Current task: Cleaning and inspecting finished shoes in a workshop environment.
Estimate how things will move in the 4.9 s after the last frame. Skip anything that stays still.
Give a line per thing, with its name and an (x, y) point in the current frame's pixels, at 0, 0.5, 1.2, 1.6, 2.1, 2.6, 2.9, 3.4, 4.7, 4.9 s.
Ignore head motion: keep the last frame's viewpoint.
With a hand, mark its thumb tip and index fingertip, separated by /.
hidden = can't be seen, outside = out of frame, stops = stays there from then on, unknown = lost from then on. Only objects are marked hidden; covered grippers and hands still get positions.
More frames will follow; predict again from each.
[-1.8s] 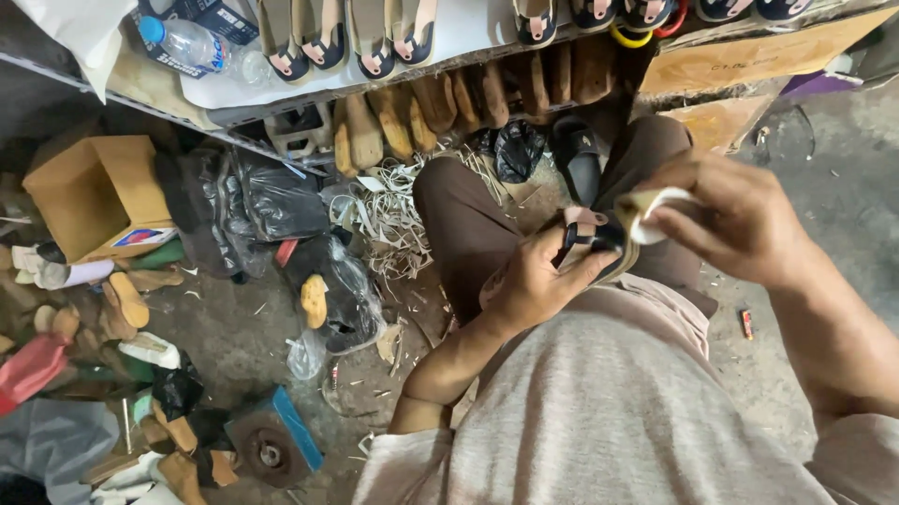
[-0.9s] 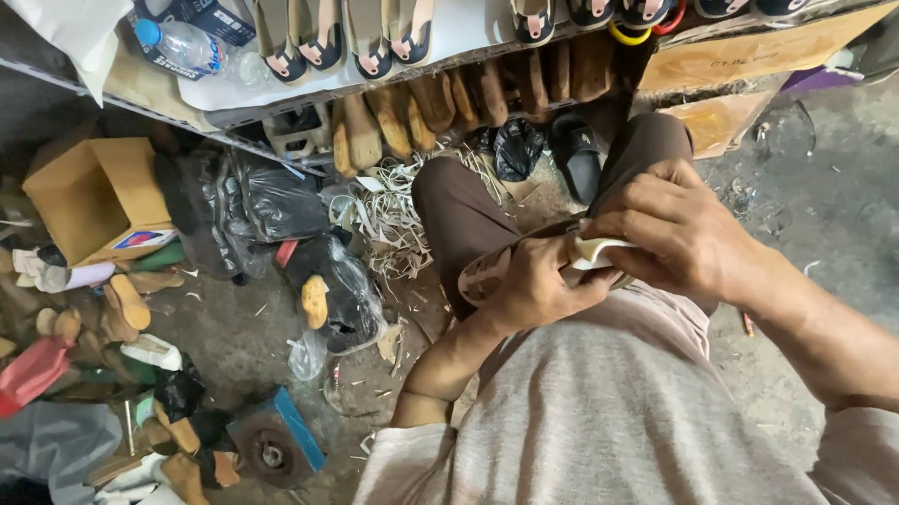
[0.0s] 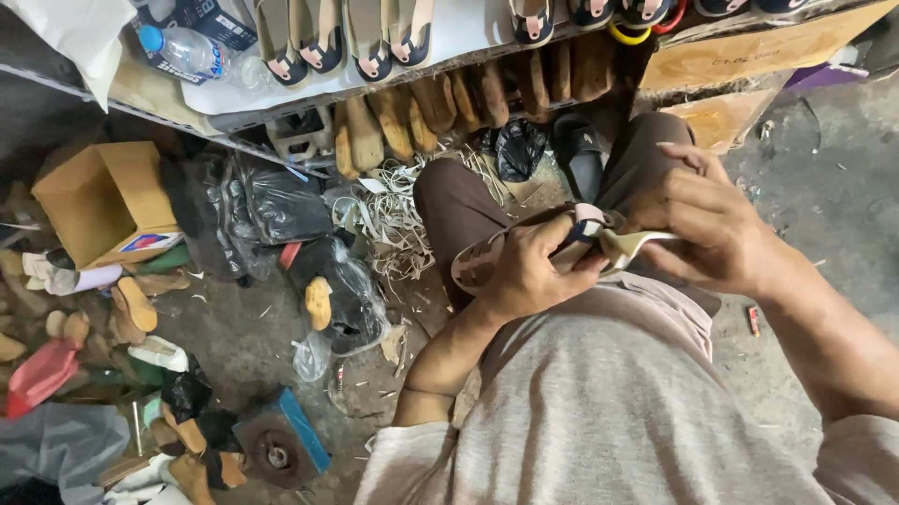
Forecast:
beige and pink strapped shoe with navy heel: (541, 238) (544, 238) (542, 227) (530, 226) (527, 226) (522, 224) (536, 230) (538, 223) (557, 254) (551, 255)
small folded cream cleaning pad: (627, 245) (599, 229) (621, 227) (590, 227) (588, 234) (569, 248) (604, 212) (621, 208) (572, 189) (572, 191)
left hand: (605, 253)/(598, 232) (610, 253)/(589, 240) (587, 232)/(562, 220) (598, 244)/(567, 234) (601, 244)/(574, 226) (597, 249)/(578, 204) (598, 238)/(581, 227) (586, 230)/(561, 218) (537, 229)/(536, 209) (512, 221)/(506, 204)
right hand: (637, 248)/(626, 230) (590, 233)/(596, 212) (626, 239)/(616, 210) (582, 237)/(582, 211) (585, 235)/(570, 207) (584, 228)/(565, 229) (583, 205)/(582, 185) (624, 198)/(610, 186) (567, 198)/(559, 188) (566, 194)/(558, 186)

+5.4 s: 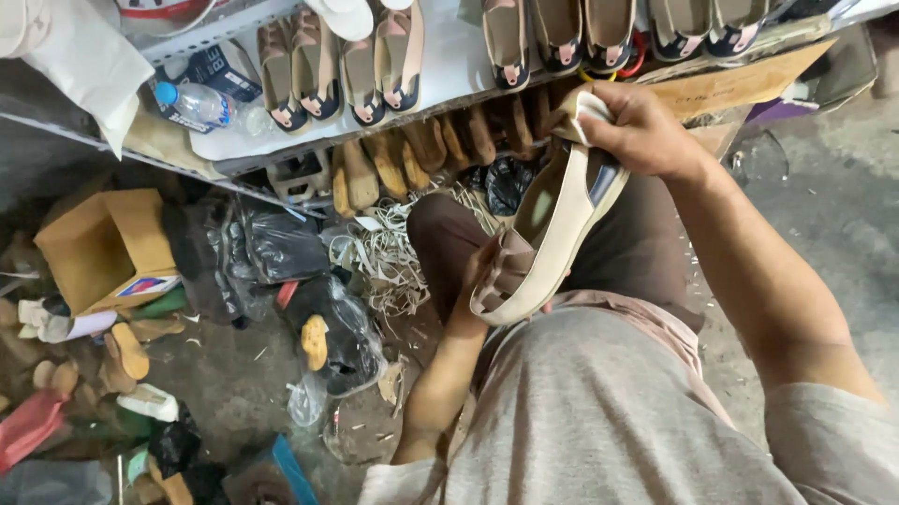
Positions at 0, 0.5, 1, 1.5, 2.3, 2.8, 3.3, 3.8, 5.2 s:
beige and pink strapped shoe with navy heel: (548, 224) (540, 216) (527, 200) (515, 160) (514, 154) (510, 107) (524, 116) (527, 121) (528, 144)
small folded cream cleaning pad: (580, 115) (575, 102) (602, 57) (548, 156) (578, 61) (530, 186) (580, 125) (601, 119) (581, 223)
left hand: (499, 229)/(560, 267) (501, 222)/(573, 267) (484, 226)/(569, 233) (476, 193)/(553, 200) (477, 181)/(537, 182) (463, 157)/(536, 154) (490, 146)/(560, 154) (490, 143)/(558, 171) (491, 183)/(529, 162)
right hand: (569, 125)/(564, 125) (561, 114)/(541, 104) (601, 65)/(592, 45) (565, 157)/(548, 138) (588, 60)/(578, 44) (536, 190)/(523, 169) (590, 123)/(591, 106) (617, 108)/(642, 77) (573, 206)/(577, 197)

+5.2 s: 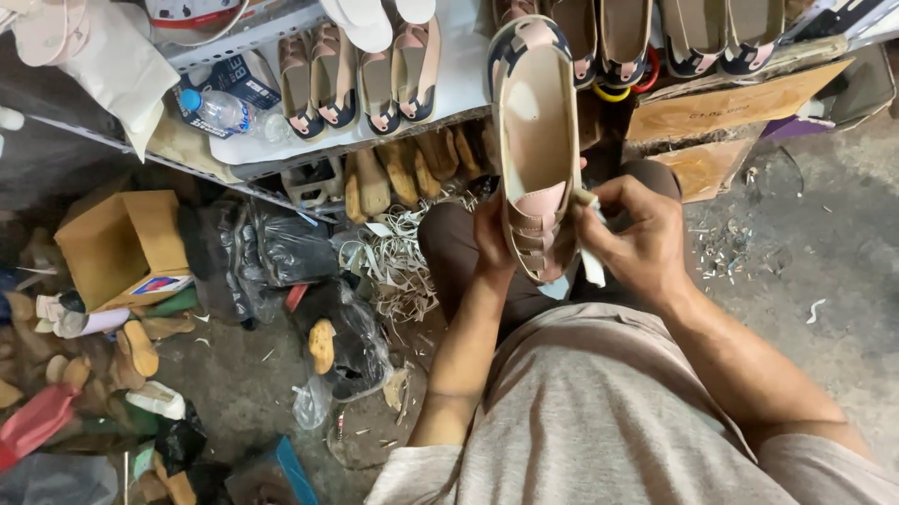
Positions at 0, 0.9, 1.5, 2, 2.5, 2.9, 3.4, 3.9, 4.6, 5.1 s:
beige and pink strapped shoe with navy heel: (538, 151) (559, 164) (523, 148) (536, 147) (538, 148) (537, 146) (544, 140) stops
small folded cream cleaning pad: (589, 231) (592, 247) (638, 170) (556, 178) (562, 178) (543, 210) (526, 231) (552, 187) (531, 247) (576, 162)
left hand: (499, 189)/(538, 169) (514, 204)/(530, 162) (480, 182)/(567, 178) (486, 166)/(557, 186) (490, 166)/(550, 190) (493, 162)/(553, 176) (499, 154)/(548, 175) (498, 157)/(565, 179) (501, 158)/(529, 173) (500, 160)/(548, 173)
right hand: (581, 214)/(586, 206) (582, 223)/(587, 219) (649, 150)/(644, 144) (557, 175)/(556, 178) (565, 188)/(560, 175) (564, 219)/(537, 211) (543, 241)/(523, 231) (560, 191)/(541, 191) (544, 259)/(523, 260) (550, 209)/(552, 197)

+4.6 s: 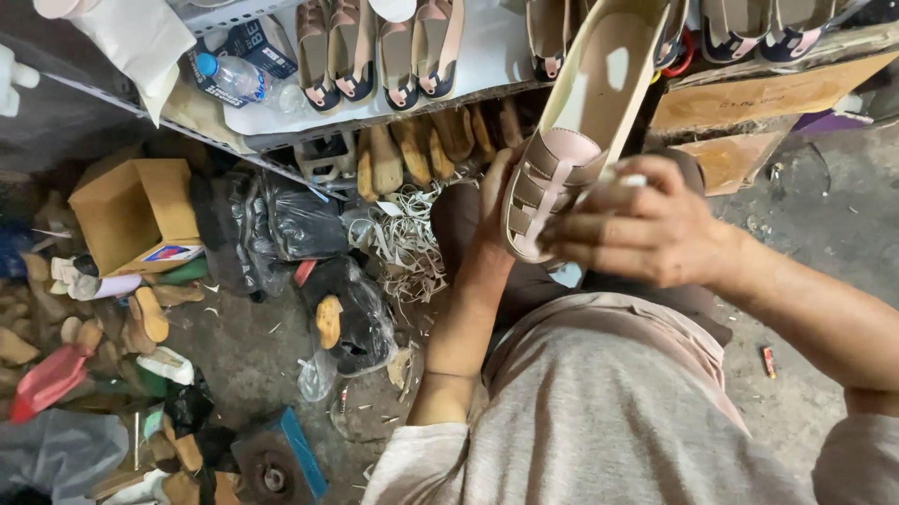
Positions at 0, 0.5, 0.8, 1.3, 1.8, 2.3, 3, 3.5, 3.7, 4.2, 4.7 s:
beige and pink strapped shoe with navy heel: (580, 126) (576, 127) (580, 129) (568, 126) (583, 127) (583, 125) (575, 122) (571, 122) (569, 122) (595, 113) (582, 129)
small folded cream cleaning pad: (553, 236) (607, 150) (614, 151) (648, 141) (601, 186) (589, 207) (568, 232) (564, 235) (564, 234) (549, 215) (557, 218)
left hand: (524, 142)/(553, 159) (524, 144)/(574, 160) (528, 147)/(585, 172) (518, 142)/(599, 163) (551, 136)/(575, 147) (540, 140)/(584, 146) (518, 119)/(585, 121) (542, 138)/(546, 113) (540, 140)/(559, 117) (547, 149)/(569, 150) (527, 159)/(591, 156)
right hand: (567, 249)/(545, 249) (576, 198)/(579, 185) (595, 184)/(588, 179) (661, 135)/(655, 130) (609, 197)/(602, 181) (568, 257)/(555, 247) (580, 239)/(567, 232) (575, 235)/(563, 230) (576, 237)/(566, 229) (561, 213)/(552, 207) (563, 225)/(551, 213)

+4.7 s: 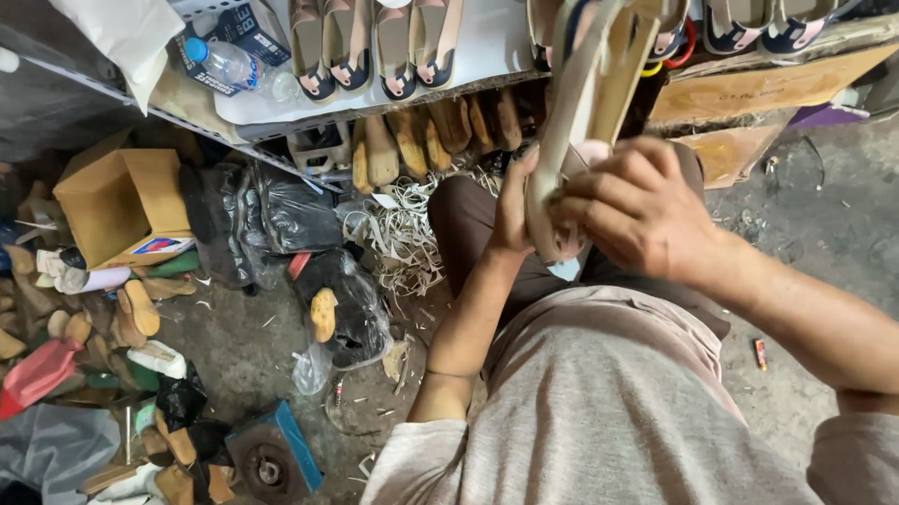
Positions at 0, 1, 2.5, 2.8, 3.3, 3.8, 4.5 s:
beige and pink strapped shoe with navy heel: (584, 119) (559, 109) (527, 116) (552, 118) stops
small folded cream cleaning pad: (559, 210) (587, 146) (626, 141) (572, 160) (584, 148) (623, 133) (550, 225)
left hand: (528, 150)/(593, 148) (541, 161)/(522, 106) (484, 151)/(535, 141) (497, 144)/(555, 170) (509, 144)/(555, 169) (505, 147)/(583, 163) (502, 140)/(571, 154)
right hand: (565, 218)/(553, 205) (588, 152)/(590, 142) (634, 137)/(621, 122) (582, 174)/(574, 157) (598, 152)/(590, 143) (634, 125)/(625, 127) (569, 231)/(558, 226)

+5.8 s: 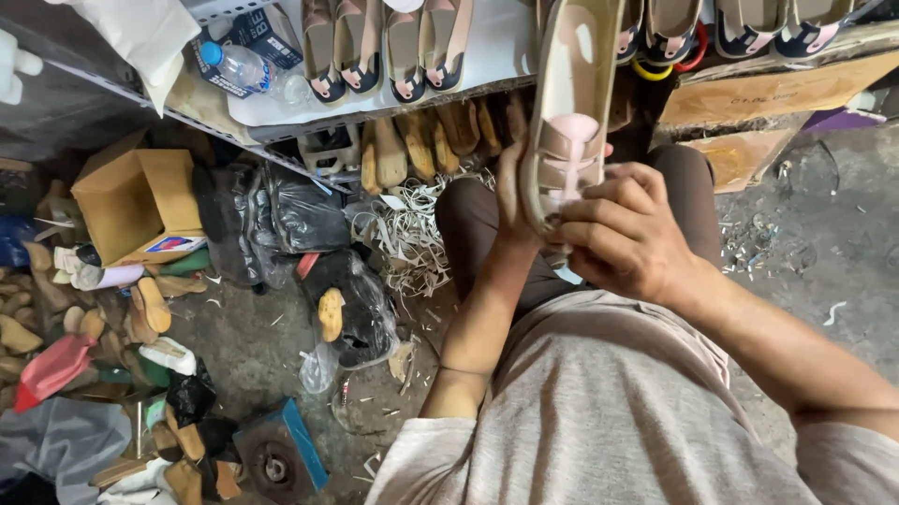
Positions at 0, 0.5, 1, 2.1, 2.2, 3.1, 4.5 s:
beige and pink strapped shoe with navy heel: (570, 115) (561, 111) (542, 114) (495, 108) (493, 106) (491, 110) (517, 111)
small folded cream cleaning pad: (553, 238) (552, 241) (581, 229) (599, 211) (591, 214) (606, 209) (573, 224)
left hand: (511, 117)/(585, 124) (510, 121)/(584, 131) (505, 141)/(577, 128) (486, 164)/(534, 126) (482, 164)/(538, 126) (489, 176)/(532, 135) (481, 150)/(560, 112)
right hand: (562, 239)/(555, 237) (555, 245)/(552, 239) (591, 233)/(581, 225) (604, 216)/(600, 214) (599, 224)/(593, 218) (610, 216)/(607, 208) (581, 238)/(570, 230)

